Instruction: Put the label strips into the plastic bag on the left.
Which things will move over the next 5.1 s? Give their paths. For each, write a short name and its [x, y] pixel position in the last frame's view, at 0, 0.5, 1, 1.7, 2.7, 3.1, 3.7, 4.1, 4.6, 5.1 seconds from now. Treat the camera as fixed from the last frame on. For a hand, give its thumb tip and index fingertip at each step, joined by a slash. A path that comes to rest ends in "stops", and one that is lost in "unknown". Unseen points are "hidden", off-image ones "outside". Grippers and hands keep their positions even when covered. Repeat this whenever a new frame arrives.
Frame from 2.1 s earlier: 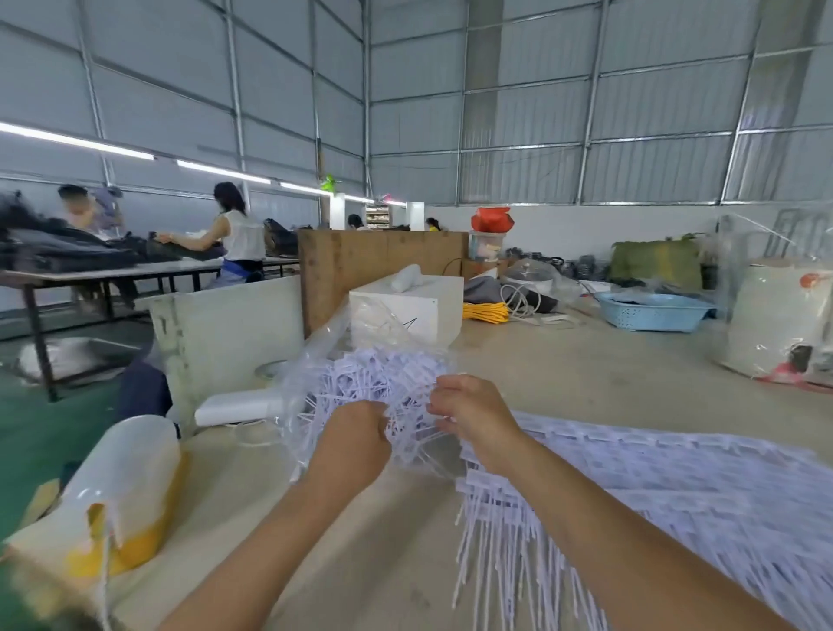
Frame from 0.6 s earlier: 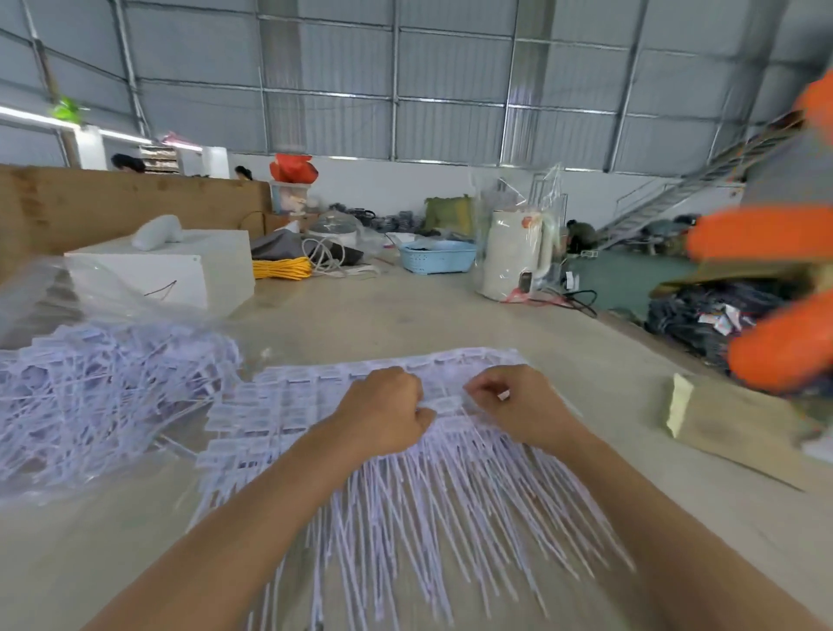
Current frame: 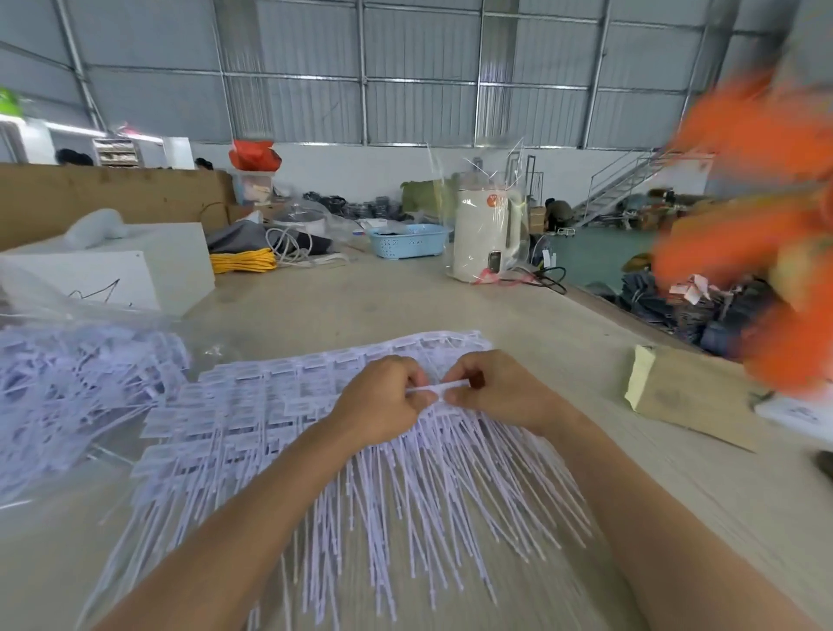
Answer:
bunch of white label ties: [440, 388] [444, 378] [444, 373] [430, 372] [445, 371] [509, 364] [460, 367] [458, 365] [444, 370] [546, 380]
left hand: [433, 386]/[425, 393] [420, 363]/[405, 398] [422, 367]/[399, 394] [420, 384]/[425, 348] [424, 363]/[414, 399] [434, 367]/[425, 392] [432, 382]/[422, 351] [424, 364]/[417, 387] [415, 373]/[403, 388] [414, 379]/[398, 397]
right hand: [449, 394]/[450, 394] [443, 383]/[436, 388] [445, 375]/[441, 385] [409, 371]/[408, 374] [436, 375]/[429, 374] [493, 352]/[486, 351] [437, 368]/[436, 372] [436, 361]/[430, 362] [426, 374]/[427, 380] [516, 323]/[514, 326]

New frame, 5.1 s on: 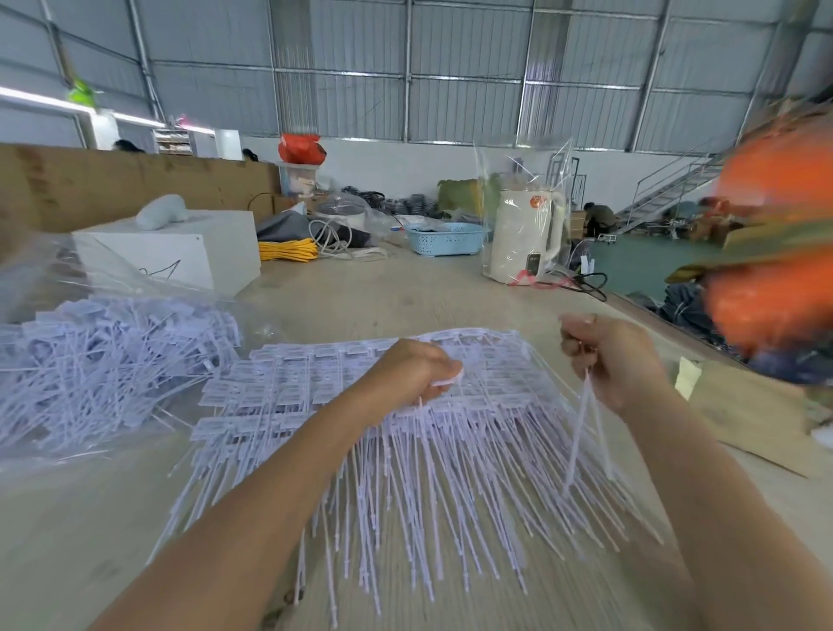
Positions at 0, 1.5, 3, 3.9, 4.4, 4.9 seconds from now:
bunch of white label ties: [586, 384] [479, 361] [507, 370] [444, 316] [133, 342] [58, 324]
left hand: [453, 373]/[440, 388] [453, 358]/[443, 362] [525, 394]/[514, 390] [434, 357]/[446, 351] [95, 391]/[120, 408] [55, 351]/[64, 343]
right hand: [558, 325]/[557, 327] [470, 363]/[470, 364] [497, 333]/[492, 327] [431, 279]/[425, 283] [129, 315]/[140, 313] [160, 371]/[170, 336]

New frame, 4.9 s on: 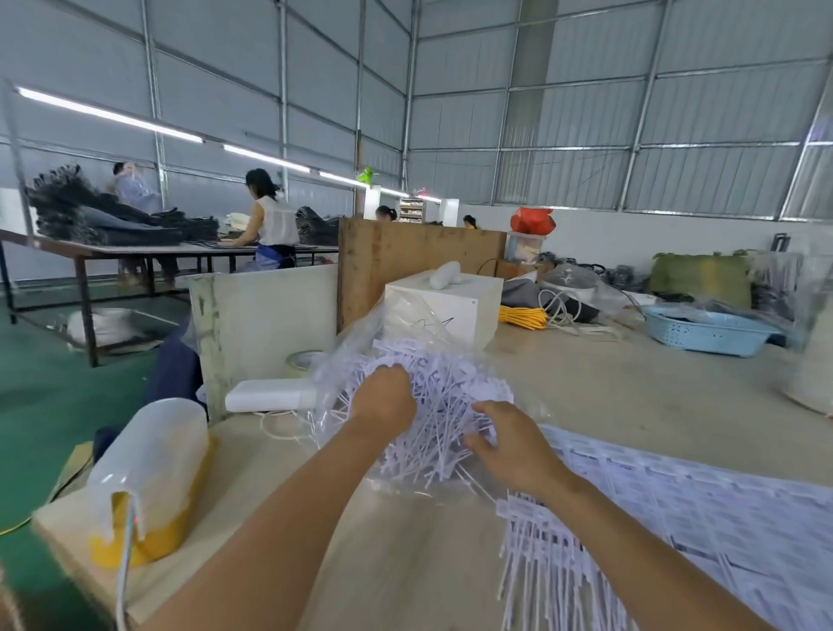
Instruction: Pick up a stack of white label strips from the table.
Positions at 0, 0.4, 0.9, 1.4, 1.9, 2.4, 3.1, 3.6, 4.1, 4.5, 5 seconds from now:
left hand: [393, 386]/[395, 380] [391, 397]/[383, 382] [667, 470]/[651, 432] outside/[809, 477] [807, 501]/[810, 490] outside outside outside outside outside outside
right hand: [463, 428]/[469, 394] [473, 445]/[473, 415] [767, 494]/[757, 468] outside outside outside outside outside outside outside outside

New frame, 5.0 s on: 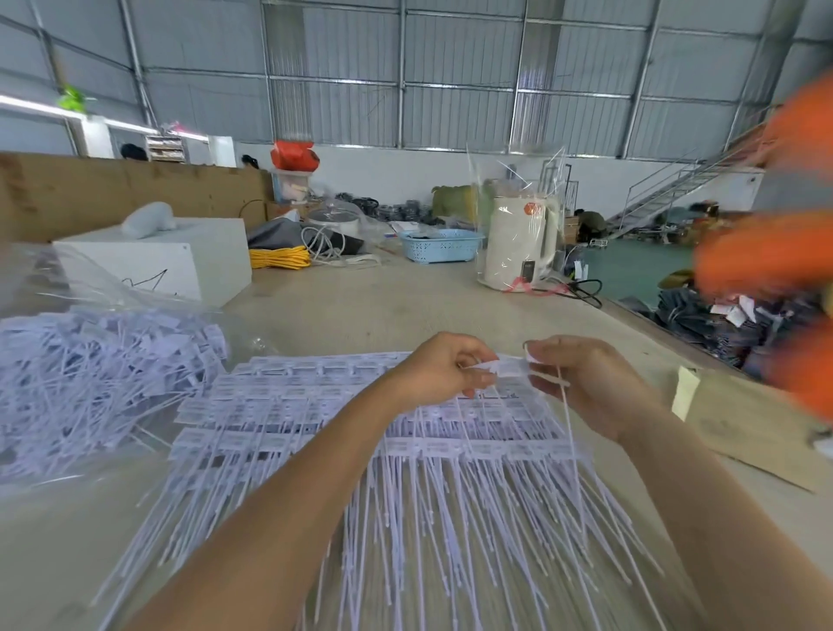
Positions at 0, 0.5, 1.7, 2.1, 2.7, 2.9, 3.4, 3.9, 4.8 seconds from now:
bunch of white label ties: [547, 364] [528, 366] [510, 383] [510, 380] [531, 348] [521, 356] [500, 376] [500, 365] [498, 378]
left hand: [493, 375]/[497, 362] [478, 455]/[478, 347] [402, 376]/[368, 372] unknown
right hand: [521, 351]/[529, 358] [510, 358]/[510, 360] [496, 372]/[491, 376] [499, 377]/[494, 380] [514, 334]/[506, 327] [495, 343]/[485, 348] [486, 371]/[480, 368] [512, 364]/[496, 368] [475, 376]/[474, 383]

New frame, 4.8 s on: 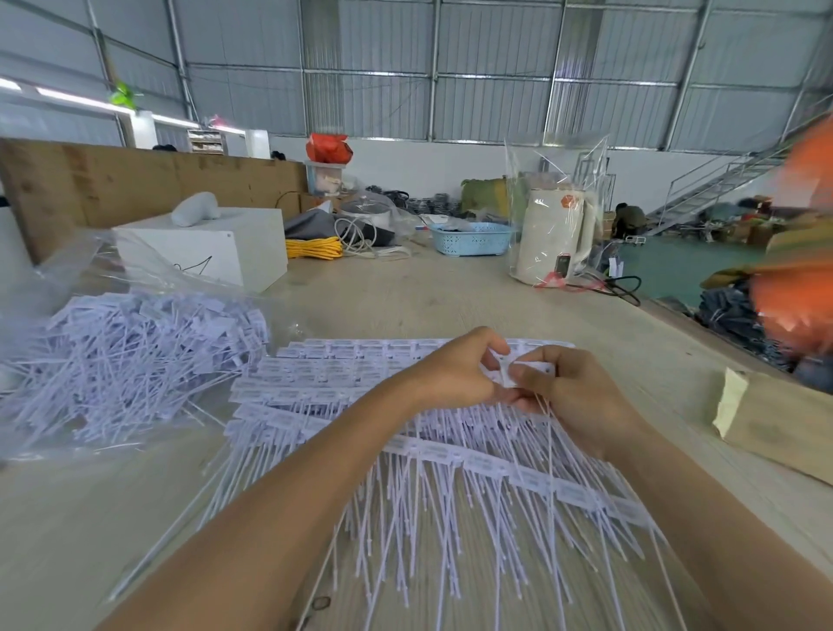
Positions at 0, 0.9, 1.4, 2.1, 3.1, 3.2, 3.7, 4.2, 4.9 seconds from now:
bunch of white label ties: [534, 372] [524, 360] [569, 343] [553, 353] [528, 367] [526, 368] [595, 350] [584, 345] [467, 301]
left hand: [518, 388]/[510, 352] [494, 362]/[484, 373] [491, 382]/[497, 369] [476, 453]/[464, 324] [496, 353]/[473, 375] [499, 356]/[470, 374] [494, 376]/[462, 399] [608, 411]/[601, 428] [496, 314]/[511, 326]
right hand: [510, 369]/[509, 376] [539, 366]/[518, 356] [550, 332]/[543, 328] [531, 343]/[534, 341] [519, 371]/[508, 360] [521, 373]/[509, 360] [578, 339]/[574, 331] [562, 311]/[564, 301] [527, 323]/[496, 336]

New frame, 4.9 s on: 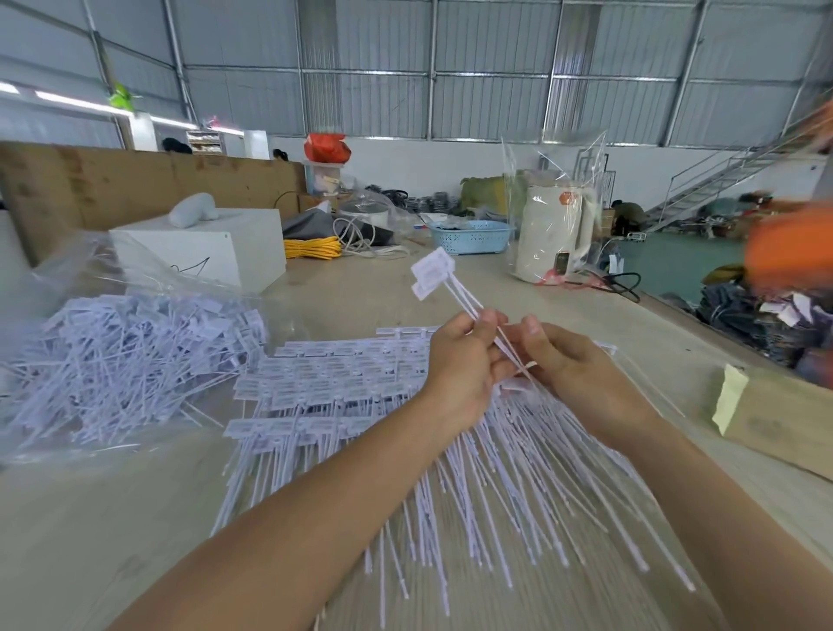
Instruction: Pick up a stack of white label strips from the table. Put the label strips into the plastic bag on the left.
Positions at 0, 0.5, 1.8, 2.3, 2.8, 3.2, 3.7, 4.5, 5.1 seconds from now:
bunch of white label ties: [462, 299] [455, 323] [34, 340] [74, 310] hidden hidden hidden hidden hidden
long strip of joined white label ties: [377, 427] [377, 427] [377, 427] [377, 427] [377, 427] [377, 427] [467, 442] [472, 394] [480, 395]
left hand: [492, 312]/[507, 323] [495, 348]/[499, 350] [55, 371]/[76, 380] [97, 348]/[98, 325] [219, 349]/[210, 309] [474, 416]/[476, 395] [490, 423]/[476, 413] [474, 393]/[461, 386] [484, 378]/[491, 375]
right hand: [523, 320]/[492, 334] [503, 428]/[501, 399] [264, 415]/[265, 401] [194, 411]/[196, 409] [277, 397]/[265, 395] [511, 415]/[507, 411] [545, 462]/[537, 445] [545, 375]/[549, 355] [534, 397]/[549, 384]

